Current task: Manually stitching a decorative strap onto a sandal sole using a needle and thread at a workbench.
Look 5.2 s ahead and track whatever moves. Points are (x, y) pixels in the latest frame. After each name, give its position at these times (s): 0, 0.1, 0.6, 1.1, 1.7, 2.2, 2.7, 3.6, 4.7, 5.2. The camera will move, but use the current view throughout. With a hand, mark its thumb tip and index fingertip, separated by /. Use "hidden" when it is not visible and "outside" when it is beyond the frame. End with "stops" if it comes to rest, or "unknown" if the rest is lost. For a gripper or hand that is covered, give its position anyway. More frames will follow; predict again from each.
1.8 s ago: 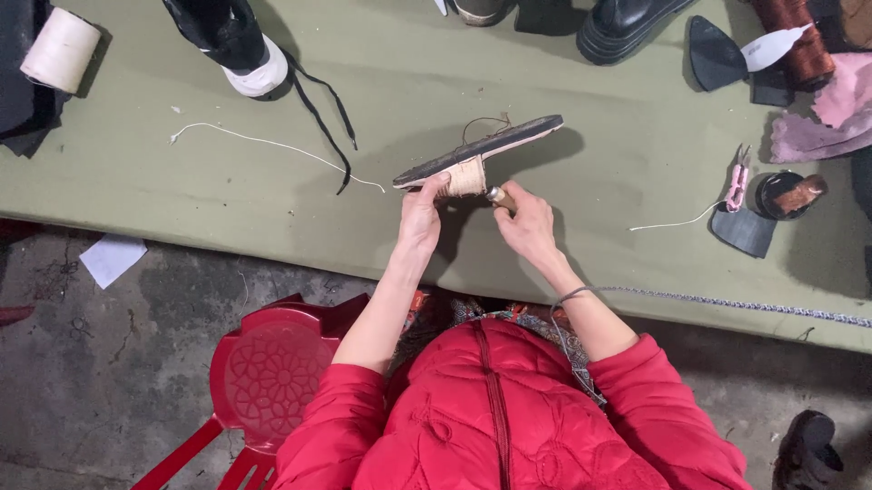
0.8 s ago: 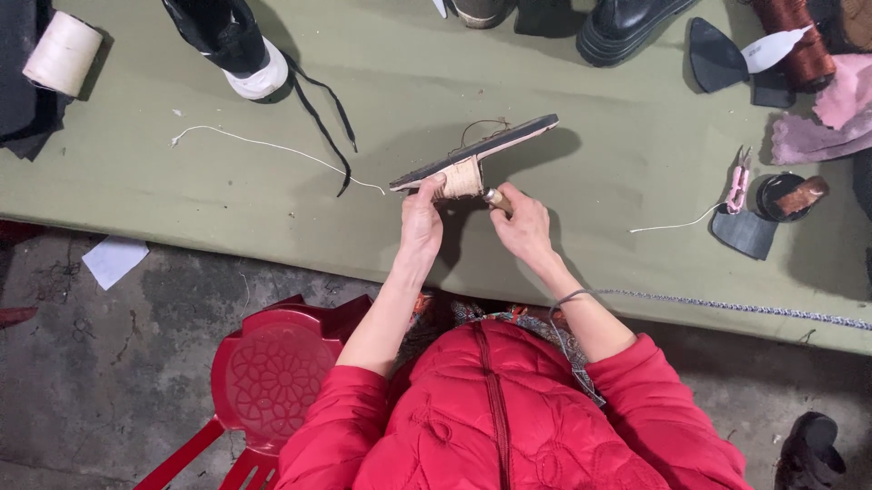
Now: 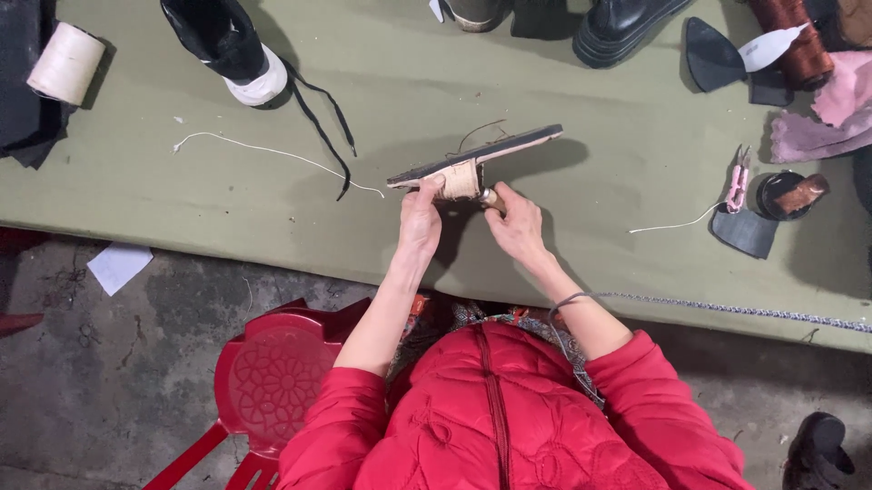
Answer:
brown slide sandal with cream strap: (469, 163) (465, 162) (462, 164) (468, 161) (475, 149) (495, 146) (504, 151) (490, 153) (486, 158) (485, 164)
wooden-handled stitching awl: (492, 199) (490, 198) (490, 200) (491, 195) (489, 185) stops
left hand: (446, 172)/(447, 173) (445, 172)/(444, 174) (449, 176)/(440, 171) (442, 167)/(447, 168) (451, 144)/(454, 156) (476, 118)/(468, 162) (484, 120)/(474, 157) (458, 120)/(449, 153) (445, 148)/(437, 134) (443, 144)/(446, 128)
right hand: (492, 211)/(496, 207) (493, 211)/(494, 207) (493, 212)/(491, 210) (491, 208)/(489, 203) (487, 198)/(488, 194) (490, 195)/(488, 193) (493, 187)/(491, 184) (488, 191)/(496, 175) stops

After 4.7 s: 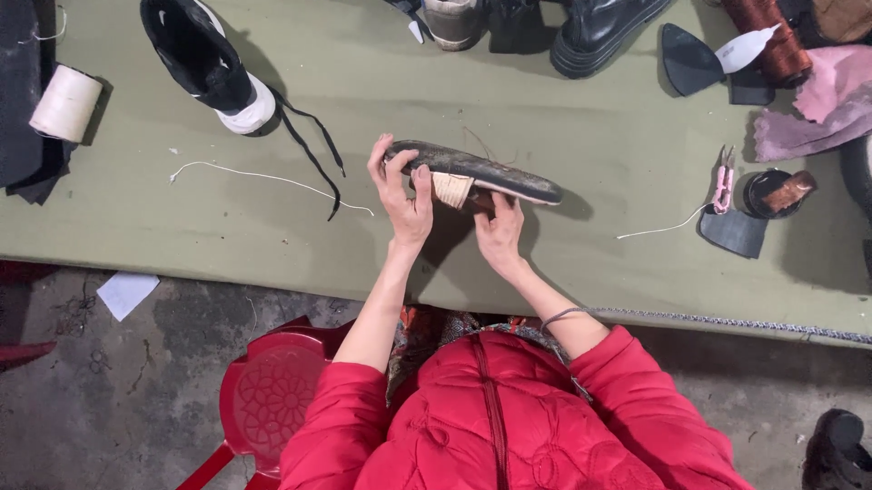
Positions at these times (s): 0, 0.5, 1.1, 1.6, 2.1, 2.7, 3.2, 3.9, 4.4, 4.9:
brown slide sandal with cream strap: (469, 174) (468, 181) (473, 176) (466, 165) (455, 155) (452, 152) (453, 152) (450, 165) (461, 167) (461, 172)
wooden-handled stitching awl: (482, 201) (482, 199) (483, 196) (480, 195) (453, 159) (446, 149) (452, 148) (458, 182) hidden hidden
left hand: (425, 168)/(417, 156) (422, 166)/(423, 149) (423, 177)/(431, 151) (438, 159)/(440, 150) (415, 133)/(413, 136) (416, 132)/(415, 138) (416, 133)/(415, 139) (415, 153)/(412, 147) (427, 182)/(427, 176) (425, 179)/(426, 178)
right hand: (482, 207)/(485, 185) (480, 205)/(483, 183) (482, 204)/(484, 195) (476, 206)/(477, 193) (450, 172)/(446, 149) (448, 157)/(437, 133) (449, 148)/(438, 132) (464, 198)/(455, 156) (468, 203)/(467, 169) (468, 209)/(461, 178)

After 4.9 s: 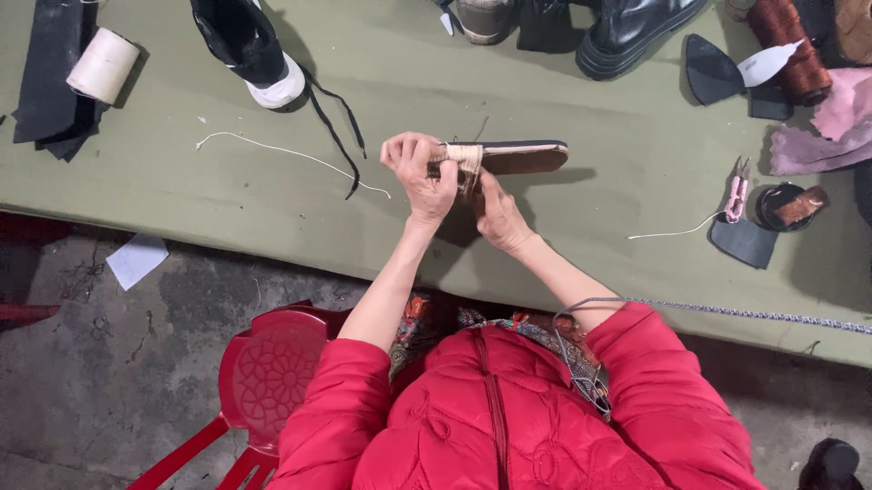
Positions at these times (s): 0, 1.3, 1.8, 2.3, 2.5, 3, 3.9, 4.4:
left hand: (444, 161)/(444, 160) (461, 155)/(456, 150) (431, 128)/(439, 128) (457, 138)/(455, 138) (449, 130)/(442, 136) (440, 144)/(441, 139) (455, 140)/(454, 139) (443, 139)/(440, 137)

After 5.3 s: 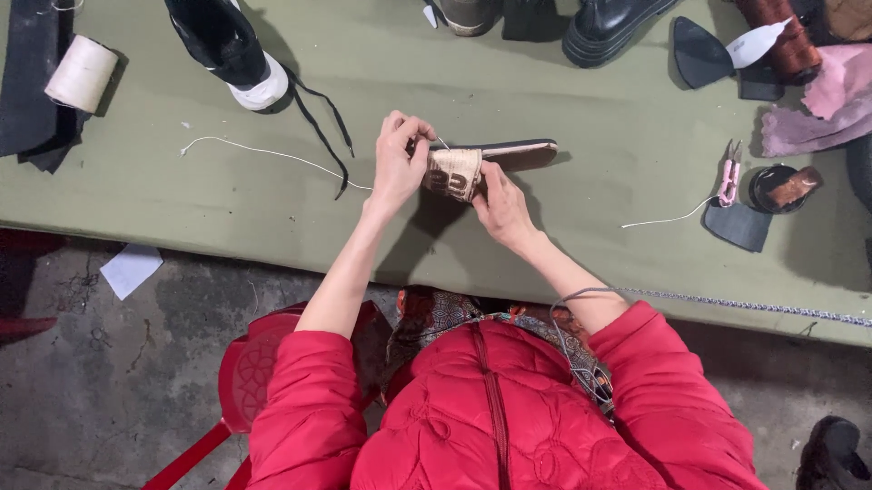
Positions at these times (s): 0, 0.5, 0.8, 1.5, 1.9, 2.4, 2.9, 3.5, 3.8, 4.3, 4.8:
left hand: (421, 141)/(430, 141) (422, 136)/(432, 132) (420, 132)/(428, 124) (431, 124)/(424, 127) (426, 136)/(417, 136) (431, 133)/(430, 136) (418, 98)/(413, 112) (434, 114)/(424, 125) (428, 110)/(419, 121) (417, 97)/(413, 113) (411, 84)/(404, 101)
right hand: (478, 191)/(475, 165) (483, 190)/(478, 167) (485, 187)/(474, 162) (479, 183)/(473, 170) (484, 180)/(473, 161) (484, 170)/(469, 170) (480, 163)/(474, 176) (481, 163)/(473, 178) (475, 171)/(469, 170) (474, 175)/(476, 163) (483, 169)/(478, 180)

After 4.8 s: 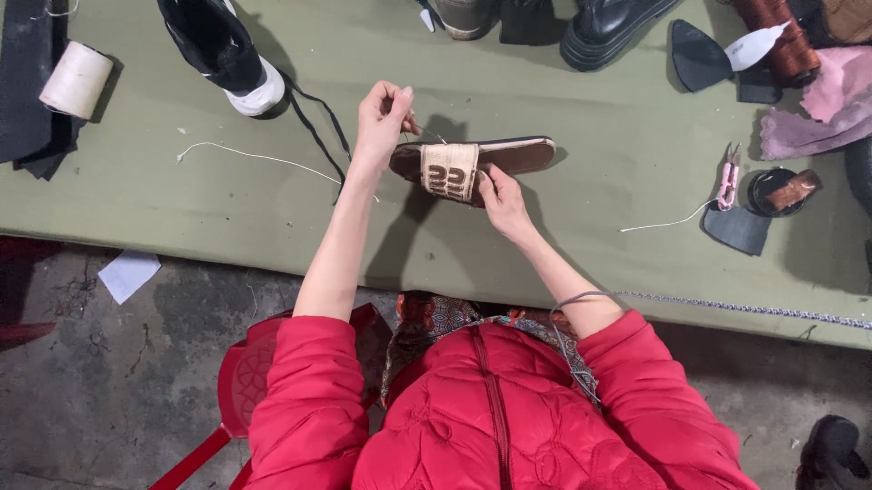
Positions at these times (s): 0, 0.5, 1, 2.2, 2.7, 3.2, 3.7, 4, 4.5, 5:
left hand: (408, 89)/(401, 107) (423, 119)/(413, 110) (429, 140)/(432, 131) (433, 126)/(426, 128) (431, 124)/(425, 128) (426, 110)/(420, 117) (423, 103)/(418, 113) (416, 93)/(403, 93) (420, 143)/(419, 129) (415, 131)/(410, 136)
right hand: (481, 174)/(476, 185) (472, 179)/(473, 172) (471, 183)/(474, 168) (475, 197)/(481, 171) (468, 197)/(474, 180) (472, 195)/(481, 184) (480, 190)/(486, 173) (484, 187)/(489, 157) (485, 189)/(490, 158) (480, 181)/(486, 173)

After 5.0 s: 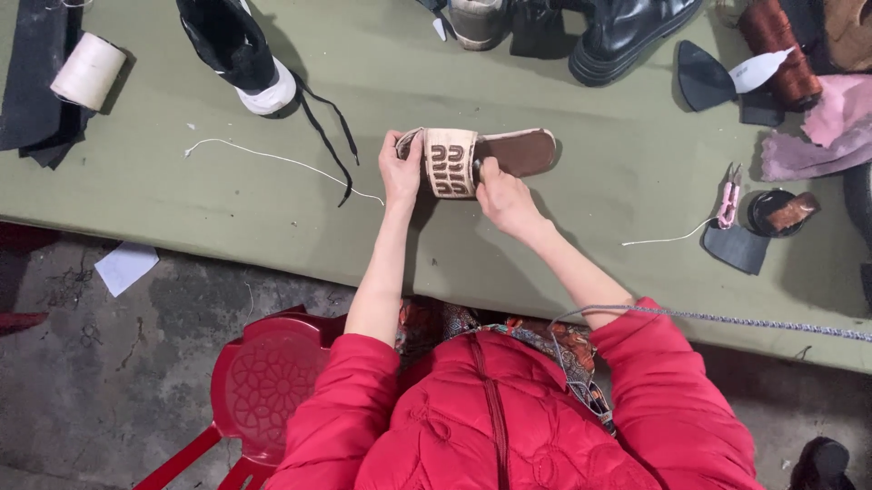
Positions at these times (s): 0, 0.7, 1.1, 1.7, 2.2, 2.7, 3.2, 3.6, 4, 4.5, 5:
brown slide sandal with cream strap: (471, 158) (471, 160) (471, 154) (452, 161) stops
wooden-handled stitching awl: (480, 169) (482, 174) (495, 174) (487, 169) (466, 177) (462, 181) (460, 181) (467, 190) (461, 182) (456, 176) (465, 197)
left hand: (420, 137)/(414, 141) (424, 131)/(416, 136) (421, 132)/(402, 125) (426, 148)/(396, 109) (422, 142)/(415, 120) (422, 140)/(412, 117) (420, 142)/(413, 121) (419, 148)/(416, 129) stops
right hand: (482, 188)/(488, 181) (481, 191)/(494, 182) (494, 181)/(498, 184) (488, 179)/(498, 157) (467, 191)/(470, 172) (466, 197)/(467, 169) (459, 179)/(453, 190) (468, 184)/(448, 193) (458, 182)/(457, 194) (452, 176)/(458, 187) (462, 183)/(445, 203)

